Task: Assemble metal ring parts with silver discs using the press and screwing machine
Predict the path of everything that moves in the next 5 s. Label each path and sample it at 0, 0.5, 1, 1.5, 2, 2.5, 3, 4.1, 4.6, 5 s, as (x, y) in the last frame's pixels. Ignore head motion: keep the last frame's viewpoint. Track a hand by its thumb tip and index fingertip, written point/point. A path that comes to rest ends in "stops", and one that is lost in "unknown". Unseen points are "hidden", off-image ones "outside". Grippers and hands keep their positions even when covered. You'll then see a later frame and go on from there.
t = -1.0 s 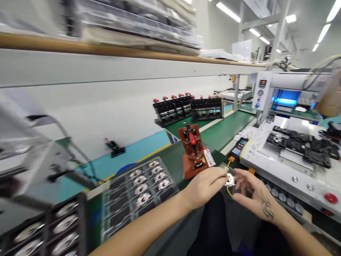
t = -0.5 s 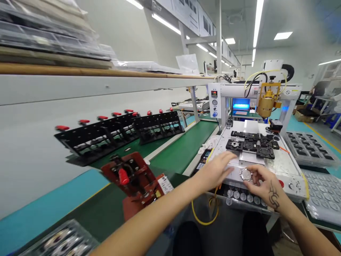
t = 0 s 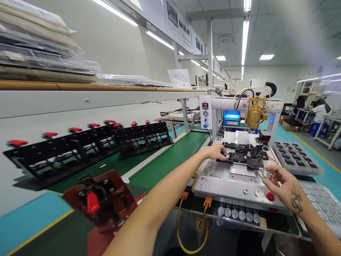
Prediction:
metal ring part: (265, 174) (222, 156) (212, 157) (212, 157) (212, 157) (212, 157) hidden hidden hidden hidden
metal ring part: (227, 155) (212, 154) (197, 187) (208, 223) (217, 221) (216, 221) (201, 225) (190, 226) (189, 227) (194, 226)
silver disc: hidden hidden hidden hidden hidden hidden (219, 224) (196, 229) stops
left hand: (182, 164)/(181, 159) (172, 163)/(172, 155) (157, 198)/(158, 184) (165, 236)/(167, 220) (174, 241)/(175, 228) (176, 242)/(178, 227) (173, 250)/(171, 232) (164, 250)/(171, 238) (164, 253)/(172, 239) outside/(174, 242)
right hand: (218, 183)/(219, 174) (181, 163)/(183, 159) (187, 156)/(187, 154) (239, 200)/(248, 201) (181, 224)/(176, 219) (194, 236)/(191, 237) (183, 236)/(190, 242) (174, 247)/outside (174, 247)/outside (175, 250)/(181, 255)

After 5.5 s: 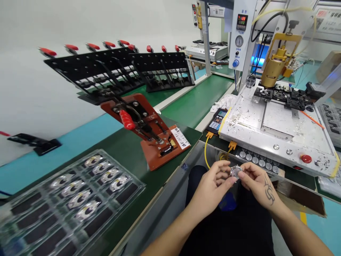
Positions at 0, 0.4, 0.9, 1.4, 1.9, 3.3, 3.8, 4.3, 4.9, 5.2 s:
metal ring part: (235, 172) (230, 174) (223, 172) (218, 142) (188, 130) (136, 129) (136, 129) (136, 129) (136, 129) hidden
metal ring part: (88, 210) (88, 210) (88, 210) (88, 210) (88, 210) (88, 210) (88, 210) (88, 210) (105, 163) (207, 155)
silver disc: (235, 172) (231, 173) (223, 168) (216, 139) (190, 129) (146, 123) hidden hidden hidden hidden
red-handled press lever: (127, 120) (127, 120) (127, 120) (162, 99) (150, 65) (111, 54) (115, 72) (126, 121) stops
left hand: (190, 179)/(186, 169) (190, 180)/(187, 181) (178, 179)/(177, 176) (93, 101)/(79, 128) (97, 147)/(98, 151) unknown
right hand: (193, 175)/(193, 177) (189, 177)/(189, 178) (185, 184)/(178, 172) (170, 161)/(169, 149) (147, 153)/(144, 147) (58, 36)/(69, 74) unknown

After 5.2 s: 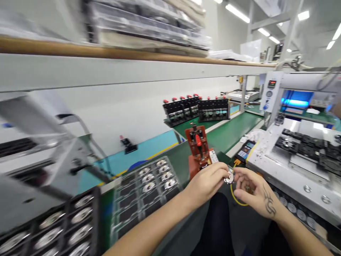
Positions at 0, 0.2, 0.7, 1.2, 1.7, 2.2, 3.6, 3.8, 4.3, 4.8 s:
metal ring part: (288, 144) (288, 144) (327, 157) outside (287, 158) (271, 200) outside outside (327, 250) (284, 219)
metal ring part: (229, 176) (266, 185) outside outside (317, 163) (318, 148) (318, 148) (318, 148) hidden hidden
silver disc: hidden hidden hidden hidden hidden hidden hidden hidden outside (316, 255)
clear tray of silver discs: (292, 209) (292, 209) (292, 209) (292, 209) (292, 209) (292, 209) (327, 253) (326, 251) (312, 219) (312, 219)
left hand: (180, 180)/(185, 183) (205, 180)/(210, 183) (242, 147)/(242, 140) (247, 138)/(245, 132) (217, 152)/(219, 143) (212, 182)/(213, 172) (251, 232)/(257, 224) (256, 226)/(260, 219) (248, 223)/(238, 208) (228, 207)/(230, 204)
right hand: (190, 193)/(188, 174) (205, 187)/(205, 174) (286, 190)/(292, 181) (257, 155)/(261, 150) (237, 146)/(239, 147) (334, 193)/(335, 194) outside/(274, 250) outside (267, 224)/(266, 229) (247, 218)/(249, 234)

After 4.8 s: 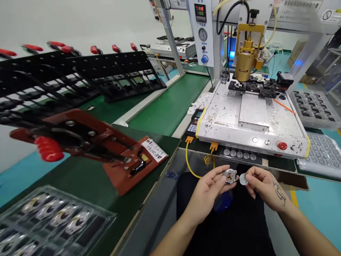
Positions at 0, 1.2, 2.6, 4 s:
metal ring part: (230, 176) (227, 175) (211, 166) (161, 123)
silver disc: (244, 179) (228, 177) (211, 166) (161, 123)
left hand: (183, 179)/(186, 170) (185, 187)/(188, 175) (169, 182)/(169, 184) (98, 171)/(98, 168)
right hand: (201, 177)/(203, 186) (190, 181)/(192, 186) (173, 192)/(163, 178) (110, 162)/(112, 153)

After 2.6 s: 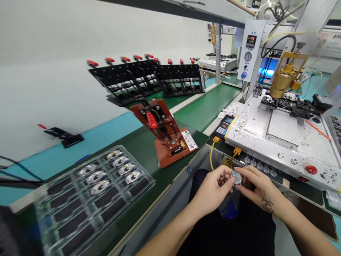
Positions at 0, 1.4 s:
metal ring part: (236, 178) (192, 128)
silver disc: (236, 178) (192, 128)
left hand: (193, 180)/(191, 182) (136, 155)/(136, 153)
right hand: (194, 191)/(188, 175) (147, 149)/(149, 144)

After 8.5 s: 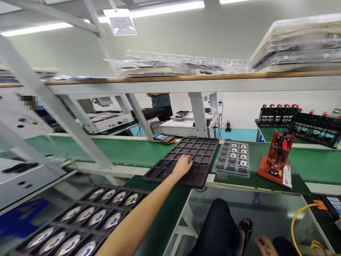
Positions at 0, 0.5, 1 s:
metal ring part: (244, 163) (245, 175) (316, 243)
left hand: (150, 163)/(150, 160) (199, 165)/(195, 164) (237, 182)/(238, 185)

